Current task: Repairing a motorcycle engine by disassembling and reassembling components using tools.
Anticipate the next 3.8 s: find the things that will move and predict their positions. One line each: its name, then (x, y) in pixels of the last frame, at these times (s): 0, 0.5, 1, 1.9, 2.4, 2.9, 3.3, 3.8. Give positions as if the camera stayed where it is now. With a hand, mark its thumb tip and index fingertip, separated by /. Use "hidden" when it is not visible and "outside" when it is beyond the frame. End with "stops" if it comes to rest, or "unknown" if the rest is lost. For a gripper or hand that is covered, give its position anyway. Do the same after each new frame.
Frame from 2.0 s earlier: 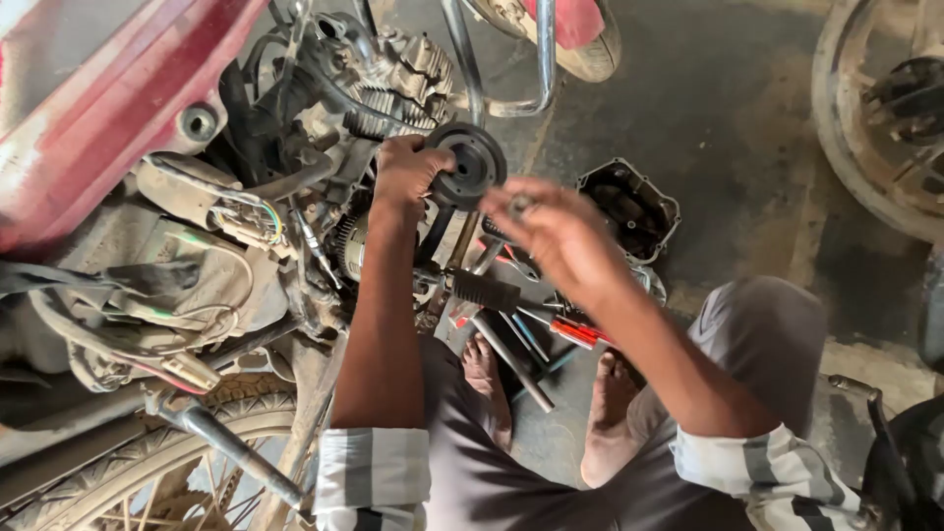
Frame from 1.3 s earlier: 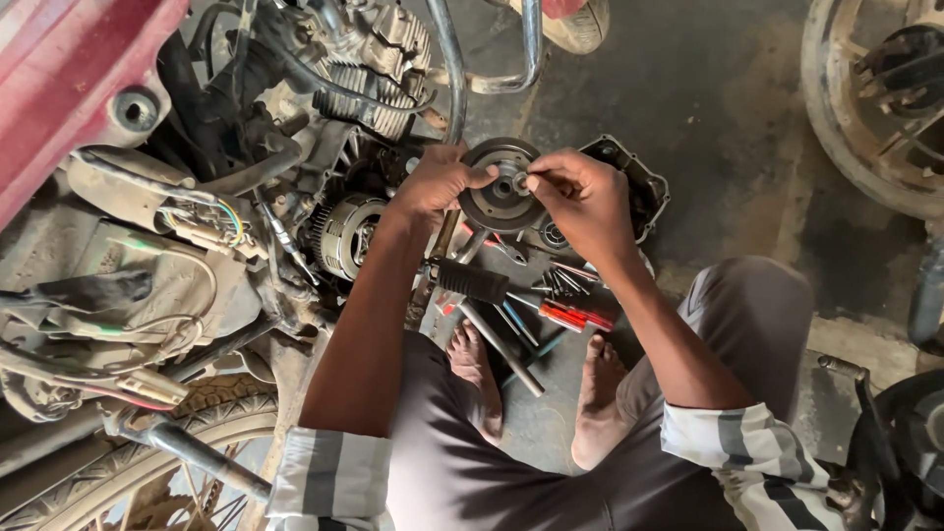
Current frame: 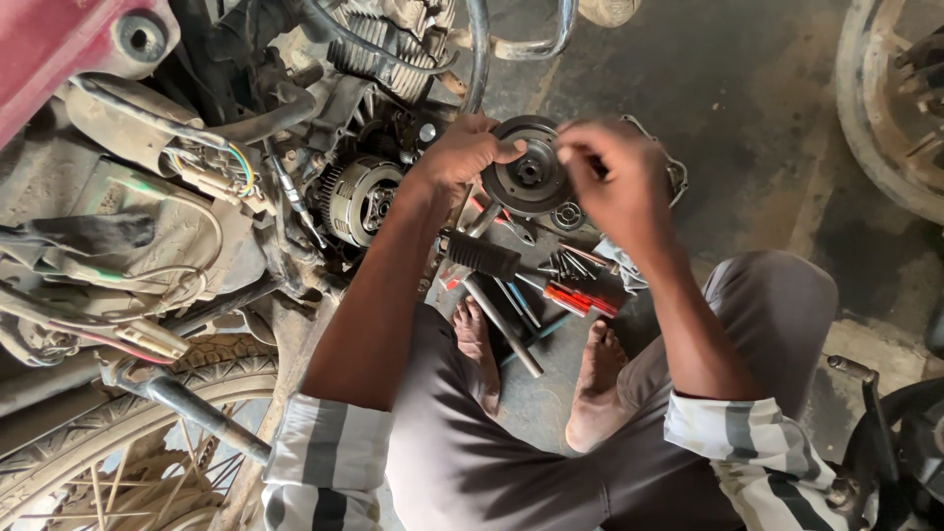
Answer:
round metal rotor housing: (528, 168) (546, 163) (658, 157) (550, 226) (533, 236) (539, 233) stops
left hand: (525, 151)/(516, 145) (540, 143)/(532, 152) (565, 171)/(541, 152) (545, 174)/(518, 141) (554, 158)/(533, 142) (549, 155)/(531, 147) (550, 154)/(532, 139) (546, 143)/(532, 137)
right hand: (562, 150)/(562, 137) (573, 153)/(558, 150) (673, 166)/(667, 175) (565, 231)/(561, 236) (550, 246)/(549, 246) (550, 246)/(553, 248) (532, 265)/(531, 279) (519, 287)/(519, 282)

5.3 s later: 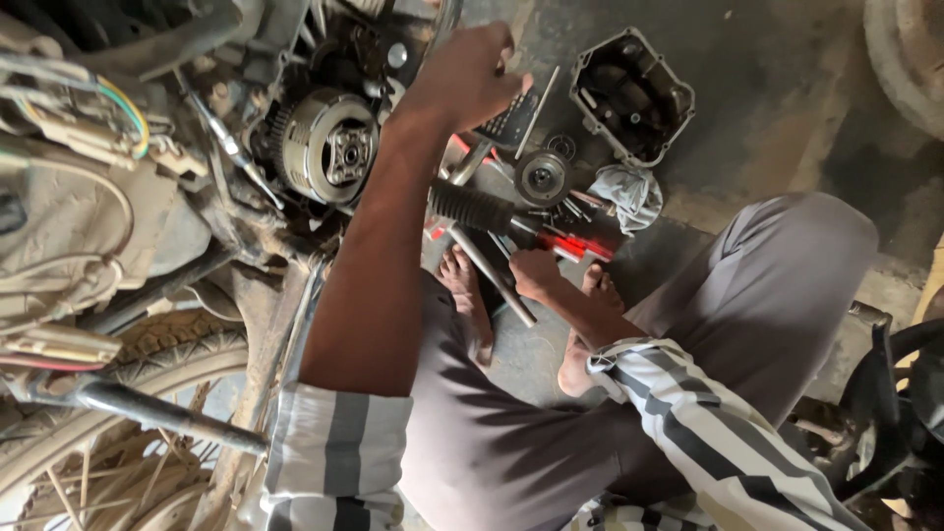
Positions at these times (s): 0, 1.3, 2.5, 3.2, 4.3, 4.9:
T-handle socket wrench: (537, 112) (537, 115) (695, 141) outside (760, 181) (813, 204)
left hand: (525, 81)/(505, 50) (571, 255)/(580, 199) (547, 243)/(568, 220) (555, 229)/(564, 194) (546, 224)/(544, 222) (564, 257)/(558, 246)
right hand: (512, 256)/(518, 253) (534, 158)/(529, 135) (611, 86)/(634, 88) (737, 179)/(714, 199) (618, 205)/(591, 219) (614, 213)/(597, 193)

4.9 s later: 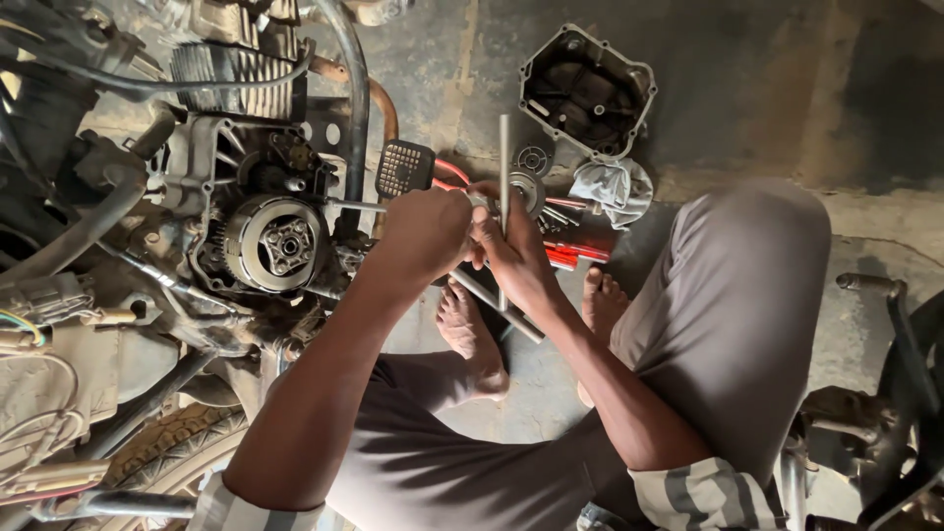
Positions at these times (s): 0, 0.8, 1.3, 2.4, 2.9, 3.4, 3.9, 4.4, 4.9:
T-handle socket wrench: (479, 215) (474, 246) (468, 239) (459, 232) (462, 231) (438, 230) (433, 229) (448, 200) (410, 223)
left hand: (473, 257)/(465, 249) (462, 263)/(464, 261) (466, 267)/(467, 244) (475, 271)/(462, 253) (518, 157)/(514, 153) (499, 113)/(511, 146) (491, 117)/(502, 155) (494, 139)/(502, 158) (464, 131)/(464, 184)
right hand: (477, 212)/(470, 193) (496, 241)/(487, 256) (480, 229)/(473, 248) (480, 212)/(474, 239) (476, 227)/(483, 212) (463, 261)/(481, 224) (451, 267)/(471, 250) (485, 222)/(496, 213) (464, 247)/(470, 221)

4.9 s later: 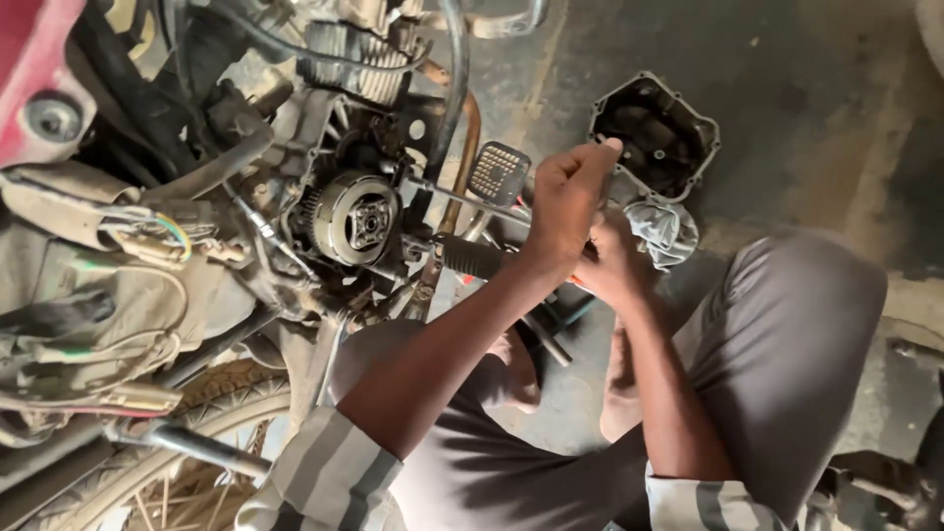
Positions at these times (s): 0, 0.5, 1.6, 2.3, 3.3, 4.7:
T-handle socket wrench: (524, 218) (547, 231) (544, 234) (535, 223) (541, 223) (557, 223)
left hand: (610, 142)/(599, 188) (637, 155)/(641, 178) (633, 181)/(634, 176) (633, 120)/(634, 151) (632, 123)/(637, 162) (661, 157)/(637, 207)
right hand: (557, 253)/(568, 230) (572, 239)/(574, 243) (575, 228)/(582, 220) (562, 250)/(602, 208) (560, 257)/(581, 246) (614, 241)/(610, 233)

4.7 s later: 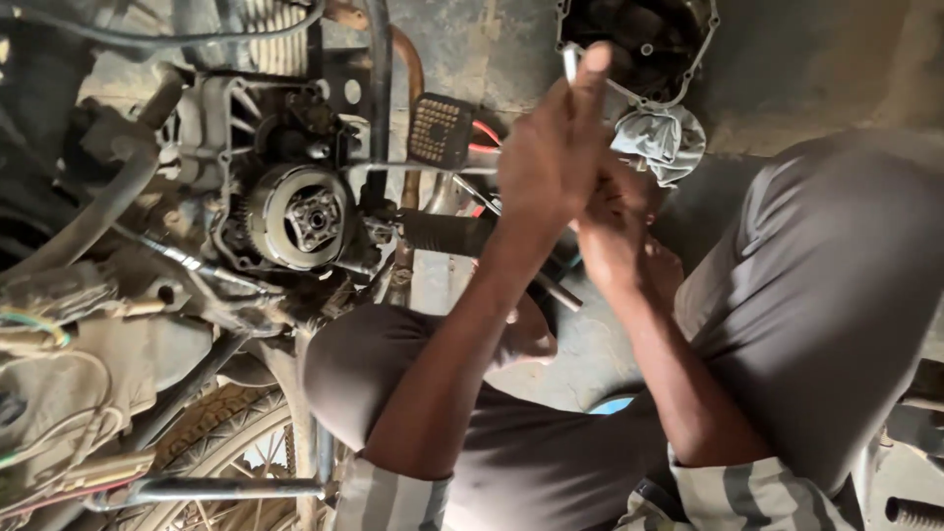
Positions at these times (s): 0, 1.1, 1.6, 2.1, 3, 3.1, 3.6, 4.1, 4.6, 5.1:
T-handle socket wrench: (494, 171) (498, 186) (493, 192) (488, 182) (485, 185) (482, 188) (450, 181) (463, 191) (451, 199) (473, 192)
left hand: (595, 59)/(588, 126) (591, 75)/(572, 150) (579, 92)/(591, 133) (562, 65)/(583, 105) (550, 49)/(553, 95) (546, 52)/(548, 97) (442, 160)/(473, 216) (474, 167)/(480, 176) (467, 175)/(467, 169) (449, 175)/(460, 162)
right hand: (568, 175)/(561, 167) (529, 220)/(533, 188) (531, 217)/(535, 206) (534, 209)/(549, 162) (493, 225)/(517, 202) (494, 218)/(513, 203) (500, 170)/(525, 155) (484, 190)/(488, 177) (542, 232)/(535, 222) (568, 241)/(534, 222)

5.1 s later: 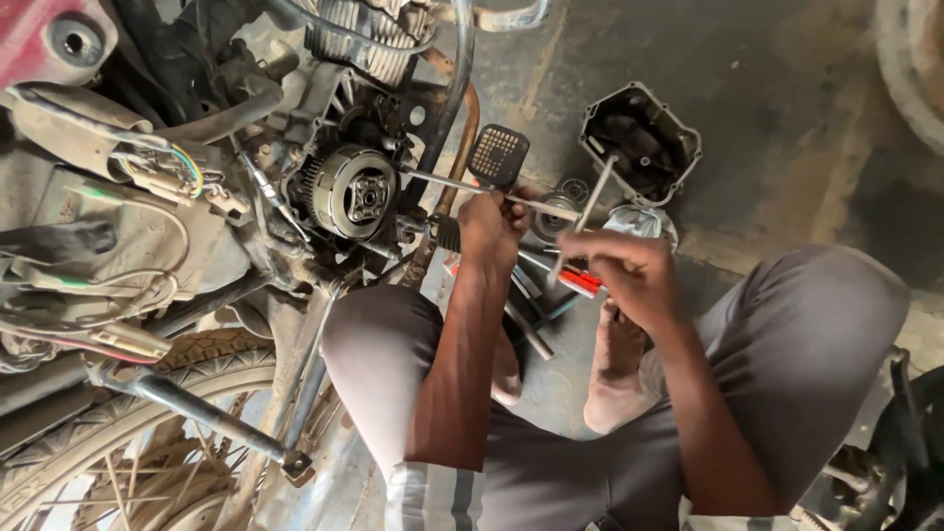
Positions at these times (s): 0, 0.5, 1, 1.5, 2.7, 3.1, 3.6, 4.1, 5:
T-handle socket wrench: (524, 202) (531, 203) (539, 213) (537, 217) (544, 218) (559, 238) (553, 244) (514, 277) (490, 292)
left hand: (499, 191)/(512, 184) (482, 189)/(503, 182) (478, 191)/(497, 189) (474, 193)/(498, 188) (478, 191)/(499, 191) (479, 192)/(499, 193) (509, 216)/(529, 220) (428, 261)/(444, 255) (348, 262)/(364, 231)
right hand: (595, 252)/(576, 227) (607, 244)/(589, 225) (612, 248)/(594, 240) (614, 243)/(605, 219) (638, 249)/(625, 218) (627, 259)/(619, 252) (586, 272)/(589, 264) (572, 285)/(565, 288) (538, 309)/(525, 342)

